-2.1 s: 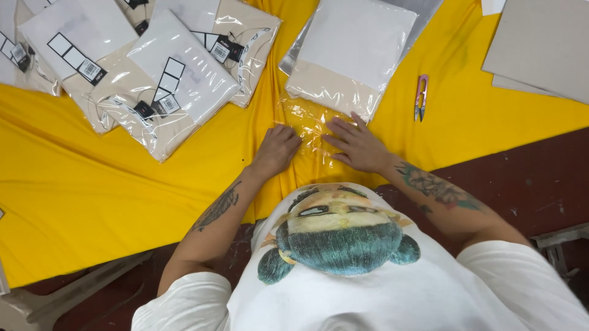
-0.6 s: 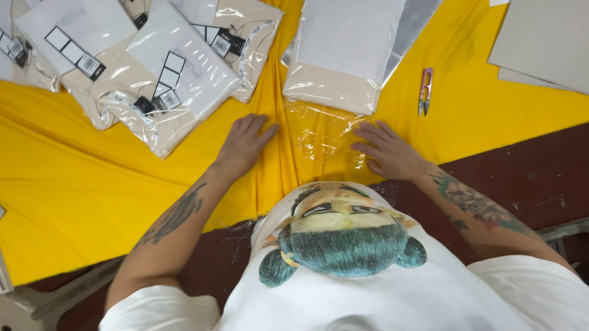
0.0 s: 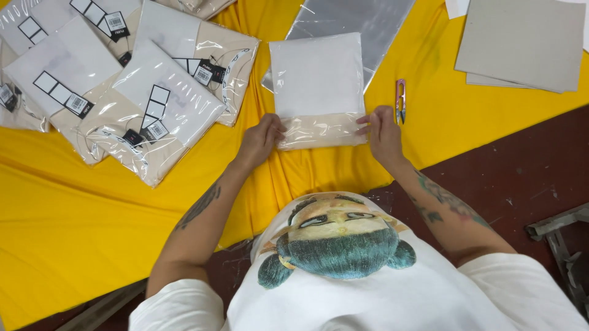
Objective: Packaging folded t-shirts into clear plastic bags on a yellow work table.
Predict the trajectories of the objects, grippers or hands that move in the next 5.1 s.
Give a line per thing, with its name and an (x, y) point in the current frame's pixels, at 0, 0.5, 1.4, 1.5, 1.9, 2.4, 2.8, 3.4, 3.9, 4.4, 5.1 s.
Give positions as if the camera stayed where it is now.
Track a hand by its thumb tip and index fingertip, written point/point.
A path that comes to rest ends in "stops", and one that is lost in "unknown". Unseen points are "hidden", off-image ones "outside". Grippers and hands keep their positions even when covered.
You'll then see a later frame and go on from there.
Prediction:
bagged beige folded t-shirt: (318, 90) (314, 88) (315, 77) (315, 87) (295, 137) (324, 131) stops
bagged beige folded t-shirt: (156, 112) (156, 112) (156, 112) (156, 112) (156, 112) (156, 112) (160, 106) (69, 121) (252, 113) (293, 146) (310, 91)
bagged beige folded t-shirt: (202, 64) (202, 64) (202, 64) (202, 64) (202, 64) (202, 64) (195, 52) (177, 10) (311, 154) (311, 154) hidden
left hand: (276, 124)/(281, 126) (274, 109)/(275, 109) (276, 127)/(296, 104) (264, 128)/(282, 105) (232, 131)/(221, 125) (136, 176)/(108, 181) (130, 146)/(127, 142) (59, 196)/(48, 187) (210, 166)/(205, 161) (246, 160)/(222, 150) (256, 97)/(220, 71)
right hand: (373, 117)/(371, 116) (366, 98)/(367, 100) (362, 77)/(352, 81) (362, 78)/(366, 54) (325, 135)/(329, 117) (308, 101)/(315, 81) (210, 50)/(222, 23) (221, 38)/(232, 43) (293, 195)/(291, 198) (325, 119)/(346, 98) (340, 121)/(343, 106)

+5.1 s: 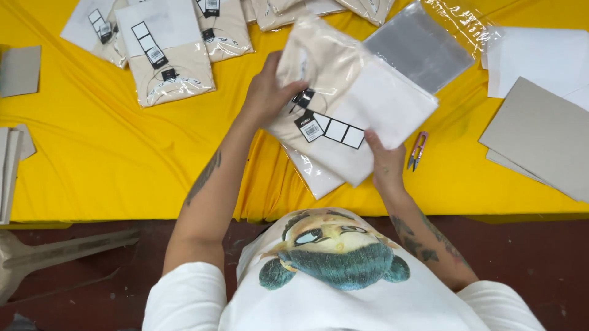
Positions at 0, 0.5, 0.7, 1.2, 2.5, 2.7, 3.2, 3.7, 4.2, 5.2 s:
bagged beige folded t-shirt: (318, 175) hidden hidden hidden (299, 124) (297, 103) hidden hidden hidden hidden
bagged beige folded t-shirt: (350, 101) (332, 128) (318, 127) (327, 121) (317, 176) (315, 165) (288, 127) (289, 120) (285, 114) (278, 95)
bagged beige folded t-shirt: hidden hidden hidden hidden (313, 155) (314, 140) hidden hidden hidden hidden
left hand: (304, 86)/(284, 58) (319, 89)/(311, 71) (326, 105)/(321, 81) (316, 113)/(312, 87) (278, 163)/(270, 137) (280, 152)/(260, 124) (264, 100)/(240, 81) (304, 73)/(297, 77) (301, 72)/(294, 74) (278, 58)/(279, 68)
right hand: (367, 131)/(374, 123) (358, 146)/(377, 145) (334, 121)/(363, 92) (309, 127)/(330, 88) (315, 147)/(340, 126) (309, 146)/(336, 133) (290, 136)/(317, 93) (263, 143)/(275, 102) (265, 146)/(275, 103) unknown

